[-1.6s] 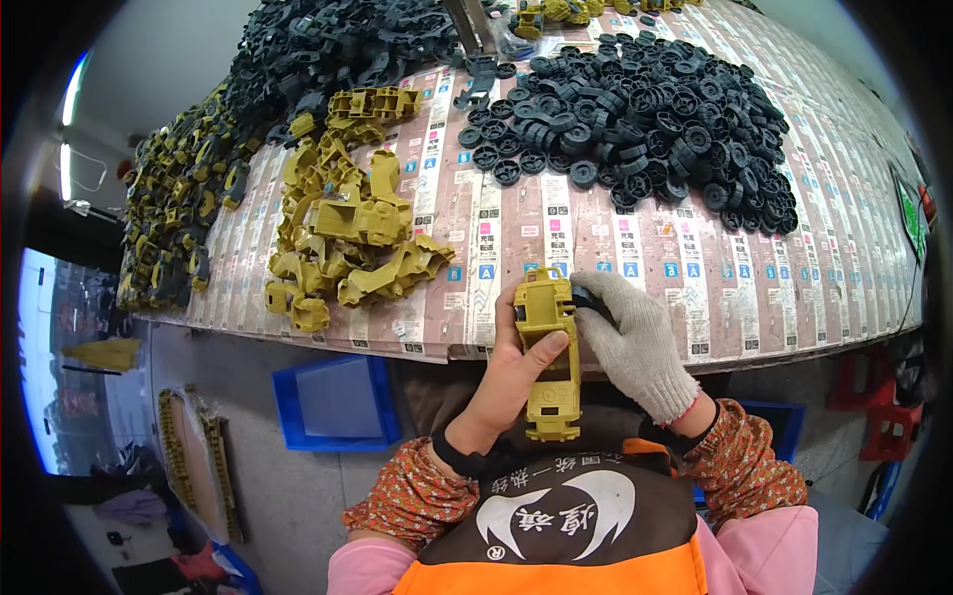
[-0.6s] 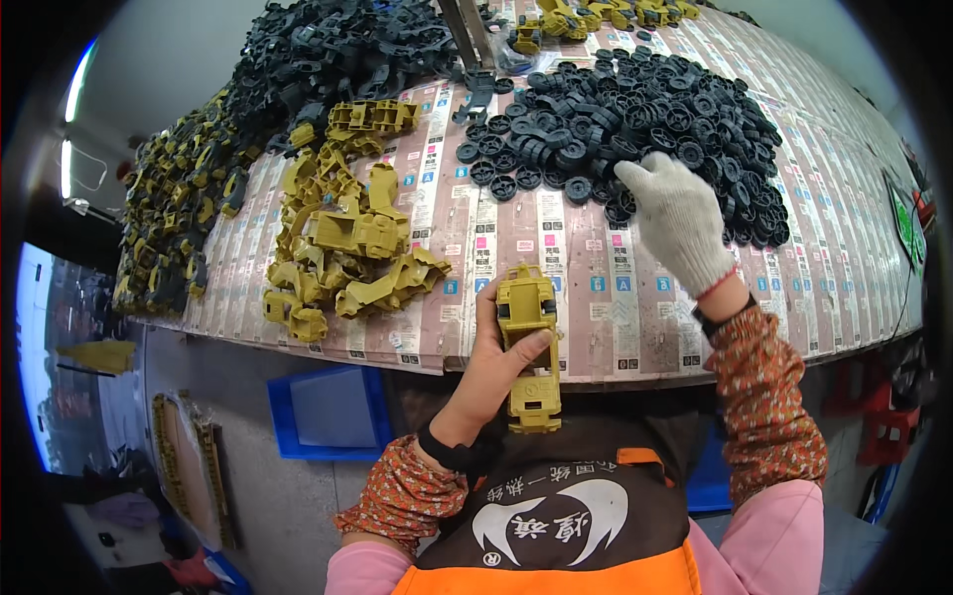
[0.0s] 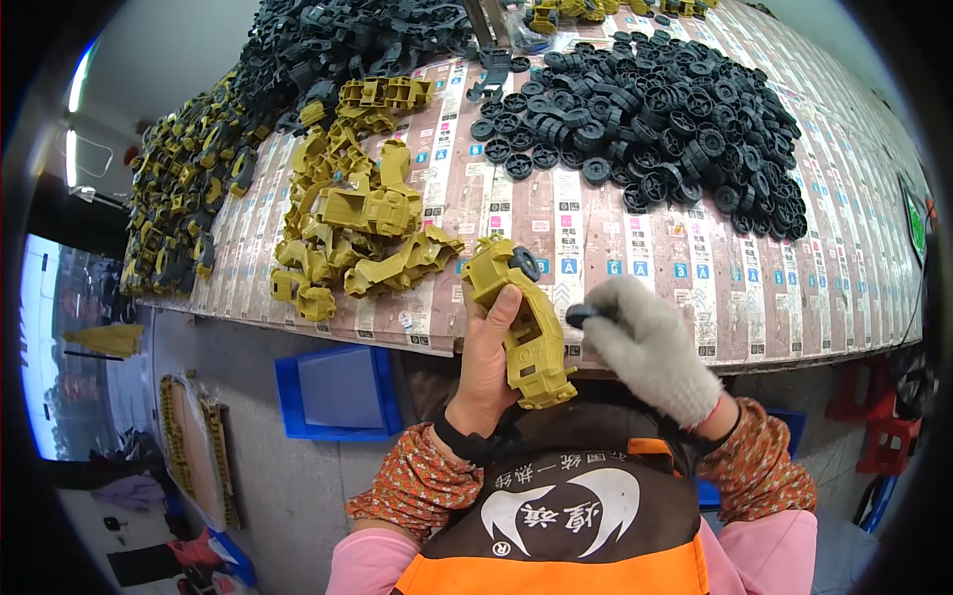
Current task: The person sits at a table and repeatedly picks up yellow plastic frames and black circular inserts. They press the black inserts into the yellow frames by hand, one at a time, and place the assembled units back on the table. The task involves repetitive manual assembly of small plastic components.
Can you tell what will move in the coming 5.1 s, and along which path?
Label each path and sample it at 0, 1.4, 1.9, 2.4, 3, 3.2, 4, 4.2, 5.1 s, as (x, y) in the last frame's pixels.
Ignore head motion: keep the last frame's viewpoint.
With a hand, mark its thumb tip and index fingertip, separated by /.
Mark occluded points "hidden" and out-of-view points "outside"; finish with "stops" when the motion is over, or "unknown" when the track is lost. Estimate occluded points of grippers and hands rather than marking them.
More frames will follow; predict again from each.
yellow toy car frame: (521, 323) (526, 333) (519, 114) hidden hidden hidden hidden hidden hidden
yellow toy car frame: (365, 210) (365, 210) (365, 210) (365, 210) (411, 199) (396, 116) (384, 196) (427, 234) (546, 350)
black plastic wheel: (581, 315) (583, 367) (536, 166) hidden hidden hidden hidden hidden hidden
black plastic wheel: hidden hidden hidden hidden hidden hidden (567, 207) (577, 226) (570, 304)
left hand: (508, 288)/(521, 277) (564, 340)/(462, 287) (433, 221)/(405, 186) (338, 222)/(326, 204) (436, 148)/(412, 150) (395, 118)/(391, 99) (356, 174)/(400, 166) (404, 198)/(445, 193) (565, 345)/(526, 288)
right hand: (595, 322)/(596, 310) (585, 384)/(579, 349) (541, 144)/(551, 158) (527, 14)/(538, 16) (595, 164)/(593, 162) (558, 167)/(553, 157) (574, 211)/(568, 194) (580, 235)/(576, 221) (583, 323)/(572, 291)

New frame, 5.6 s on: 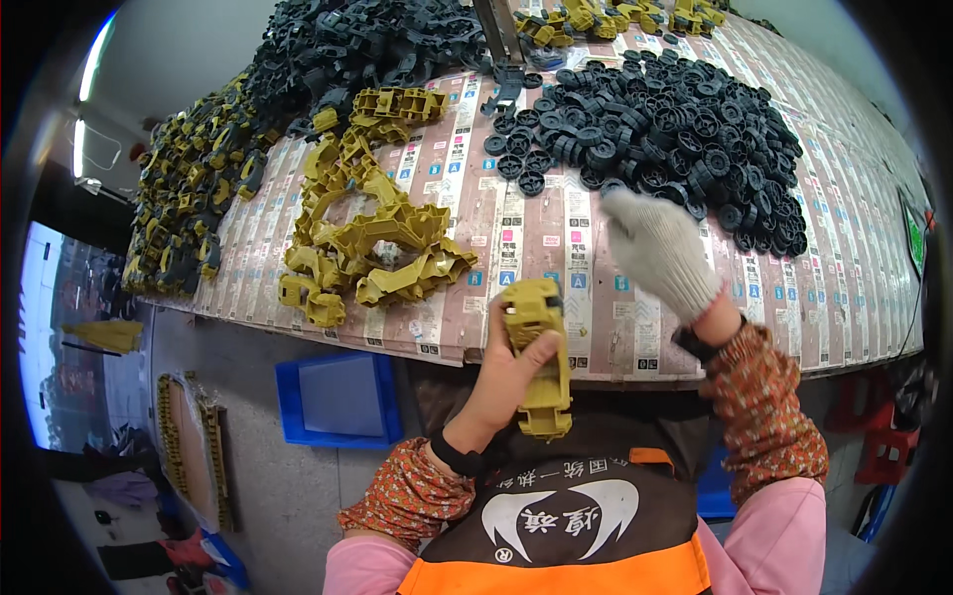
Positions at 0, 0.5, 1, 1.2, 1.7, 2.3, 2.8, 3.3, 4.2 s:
yellow toy car frame: (539, 357) (499, 348) (509, 337) (511, 343) (525, 351) (541, 367) (597, 296) (559, 325) (596, 348)
black plastic wheel: (554, 302) (503, 283) (502, 273) (505, 278) (523, 287) (573, 305) hidden hidden hidden
black plastic wheel: hidden (586, 234) (565, 358) (566, 363) (552, 390) (530, 427) (531, 322) hidden hidden
left hand: (555, 334)/(527, 295) (498, 317)/(497, 299) (506, 309)/(485, 283) (512, 314)/(478, 285) (545, 350)/(480, 304) (503, 317)/(545, 313) (453, 306)/(525, 282) (503, 295)/(544, 287) (599, 338)/(586, 296)
right hand: (611, 228)/(617, 216) (598, 244)/(590, 226) (571, 370)/(563, 342) (574, 377)/(564, 345) (580, 407)/(565, 371) (562, 318)/(549, 259) (613, 333)/(645, 289) (806, 241)/(810, 224) (732, 287)/(740, 254)

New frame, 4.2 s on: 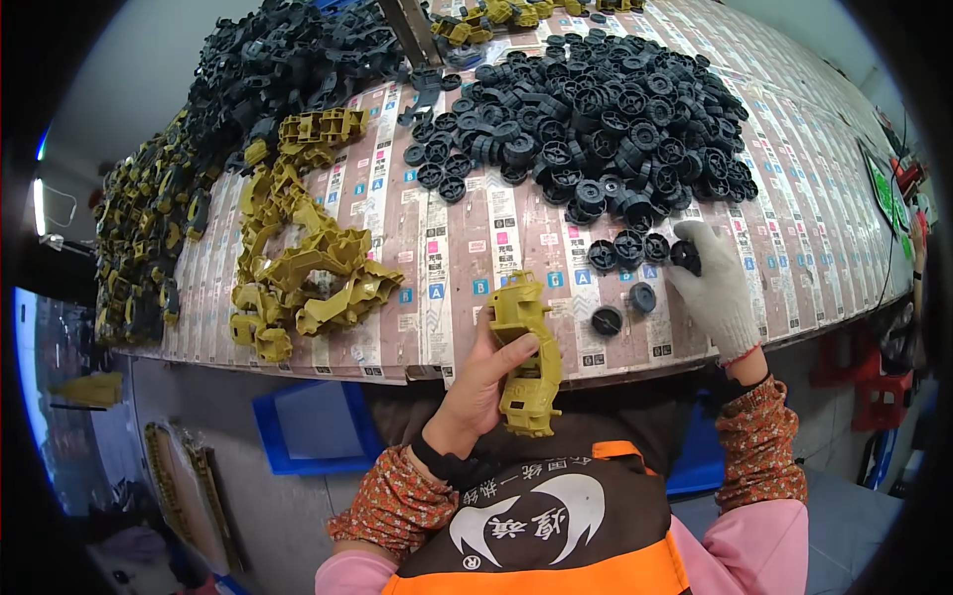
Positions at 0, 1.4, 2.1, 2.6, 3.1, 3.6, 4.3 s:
yellow toy car frame: (527, 354) (519, 392) (544, 388) (513, 365) (485, 348) (482, 349) (465, 117)
black plastic wheel: (606, 320) (557, 342) (541, 325) (530, 314) (483, 294) (482, 294) hidden
black plastic wheel: (642, 297) (642, 297) (642, 297) (641, 288) (540, 383) (531, 388) (453, 161)
left hand: (535, 340)/(522, 298) (532, 379)/(501, 323) (566, 418)/(538, 345) (514, 332)/(503, 304) (458, 317)/(477, 306) (491, 338)/(421, 292) (358, 277)/(338, 241)
right hand: (681, 267)/(685, 231) (559, 355)/(560, 325) (582, 386)/(576, 363) (642, 297)/(647, 275) (558, 389)/(539, 360) (554, 419)/(541, 366) (473, 136)/(492, 153)

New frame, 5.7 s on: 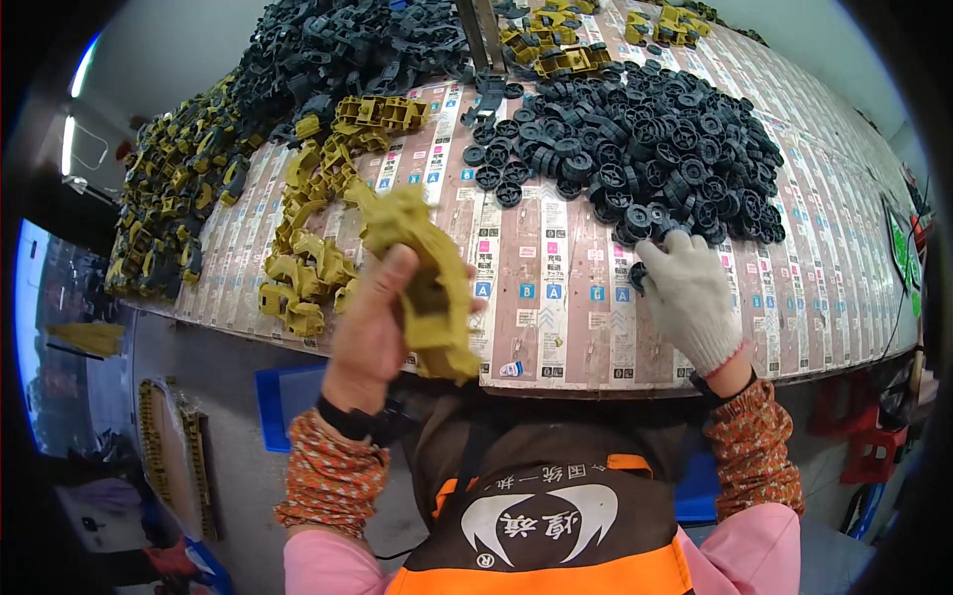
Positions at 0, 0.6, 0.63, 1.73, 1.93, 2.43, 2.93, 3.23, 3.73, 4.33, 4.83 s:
yellow toy car frame: (423, 283) (531, 384) (533, 385) (546, 393) (548, 393) (567, 389) (543, 374) (529, 370) (523, 358) (532, 364) (546, 412)
black plastic wheel: (640, 277) (591, 325) (585, 325) (581, 340) (580, 338) (575, 327) (569, 315) (543, 307) (523, 292) (554, 329) hidden
black plastic wheel: hidden hidden hidden hidden hidden hidden (685, 246) (667, 273) (574, 378) hidden hidden
left hand: (401, 245)/(439, 233) (528, 345)/(537, 331) (535, 350)/(539, 332) (569, 378)/(542, 334) (573, 380)/(543, 332) (582, 409)/(565, 346) (560, 345)/(550, 314) (529, 328)/(531, 314) (513, 317)/(520, 307) (554, 355)/(511, 302) (576, 384)/(567, 312)
right hand: (657, 278)/(655, 261) (602, 337)/(600, 317) (596, 337)/(594, 316) (589, 353)/(588, 331) (589, 354)/(587, 333) (611, 375)/(596, 350) (685, 273)/(692, 261) (668, 287)/(674, 273) (583, 390)/(580, 362) (584, 421)/(572, 392) (605, 381)/(594, 340)

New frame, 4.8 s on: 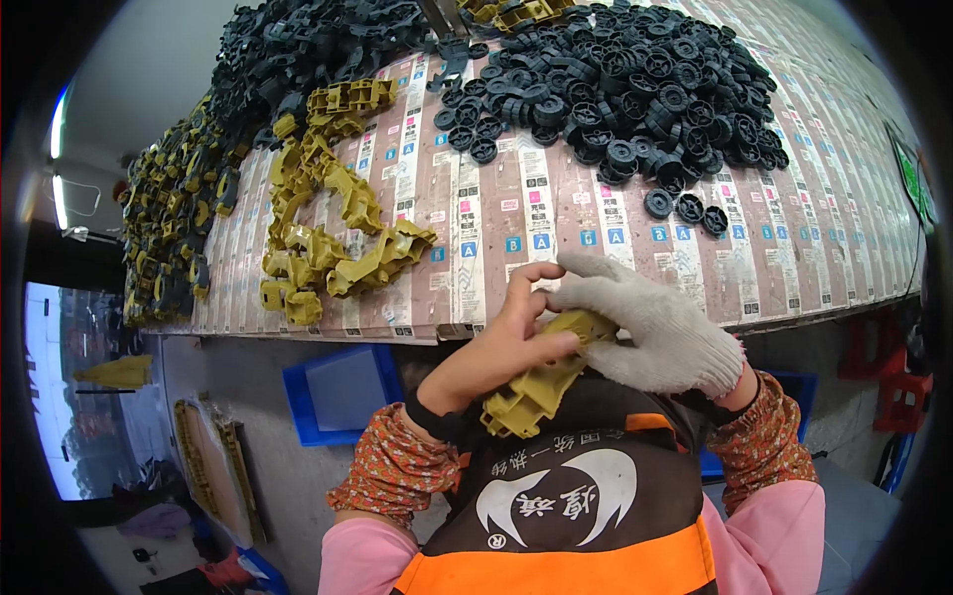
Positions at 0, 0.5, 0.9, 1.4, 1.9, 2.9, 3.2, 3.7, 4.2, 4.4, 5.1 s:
yellow toy car frame: (545, 372) (538, 298) (530, 312) (542, 331) (554, 340) (586, 337) (539, 314) (515, 302) (510, 303) (527, 313) outside
black plastic wheel: (658, 204) (658, 204) (644, 230) (594, 263) (585, 289) (556, 266) (548, 259) (508, 243) (510, 253) hidden hidden
black plastic wheel: (689, 208) (689, 208) (689, 208) (689, 208) (689, 208) (689, 208) (692, 210) (578, 321) (571, 338) hidden hidden
left hand: (569, 338)/(553, 263) (520, 281)/(515, 246) (511, 280)/(515, 248) (539, 303)/(522, 253) (567, 326)/(524, 262) (603, 335)/(568, 261) (543, 290)/(515, 249) (504, 271)/(492, 254) (525, 290)/(448, 247) (562, 321)/(465, 266) (340, 239)/(328, 218)
right hand: (598, 331)/(578, 287) (653, 253)/(652, 241) (654, 237)/(644, 212) (608, 279)/(594, 249) (604, 290)/(576, 273) (665, 241)/(663, 233) (695, 207)/(703, 192) (591, 335)/(583, 300) (588, 363)/(573, 322) (584, 374)/(565, 323) outside/(531, 7)

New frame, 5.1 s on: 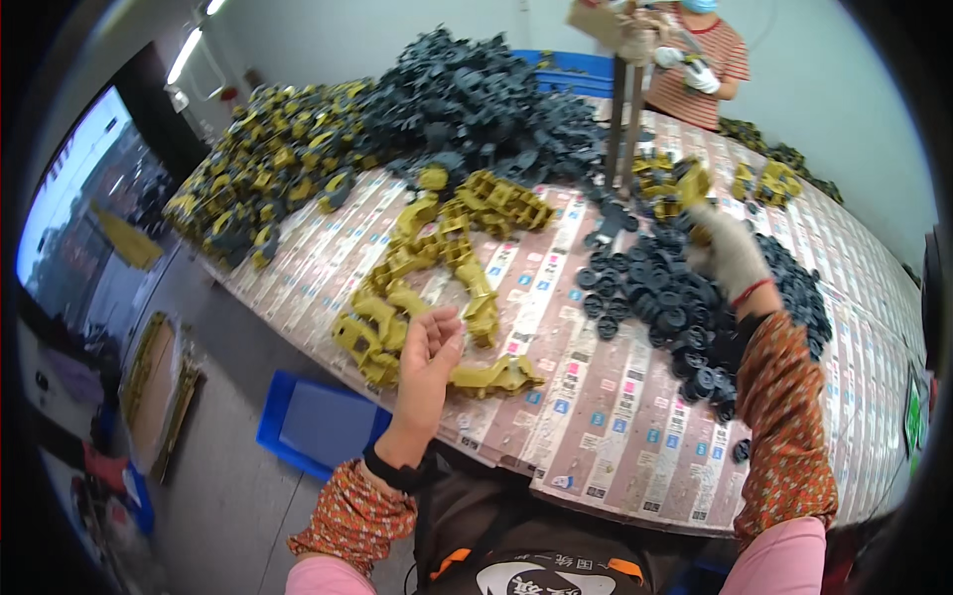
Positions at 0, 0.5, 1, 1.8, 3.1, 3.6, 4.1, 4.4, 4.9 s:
yellow toy car frame: (476, 302) (470, 302) (490, 252) (610, 454) (590, 492) (595, 490) (570, 457) stops
black plastic wheel: (742, 451) (742, 451) (742, 451) (676, 461) hidden hidden (612, 424) (611, 423) (622, 441)
black plastic wheel: hidden hidden hidden hidden hidden hidden (680, 440) (610, 492) (602, 509)
left hand: (460, 341)/(454, 313) (473, 303)/(449, 290) (509, 297)/(499, 261) (585, 441)/(577, 398) (612, 503)/(594, 450) (614, 488)/(609, 442) (582, 427)/(586, 420) (583, 431)/(581, 418) (598, 461)/(572, 418)
right hand: (692, 206)/(692, 222) (648, 303)/(644, 287) (779, 433)/(782, 422) (666, 458)/(671, 452) (623, 495)/(630, 464) (684, 445)/(687, 430) (679, 451)/(685, 442) (613, 503)/(621, 482) (604, 529)/(609, 499)

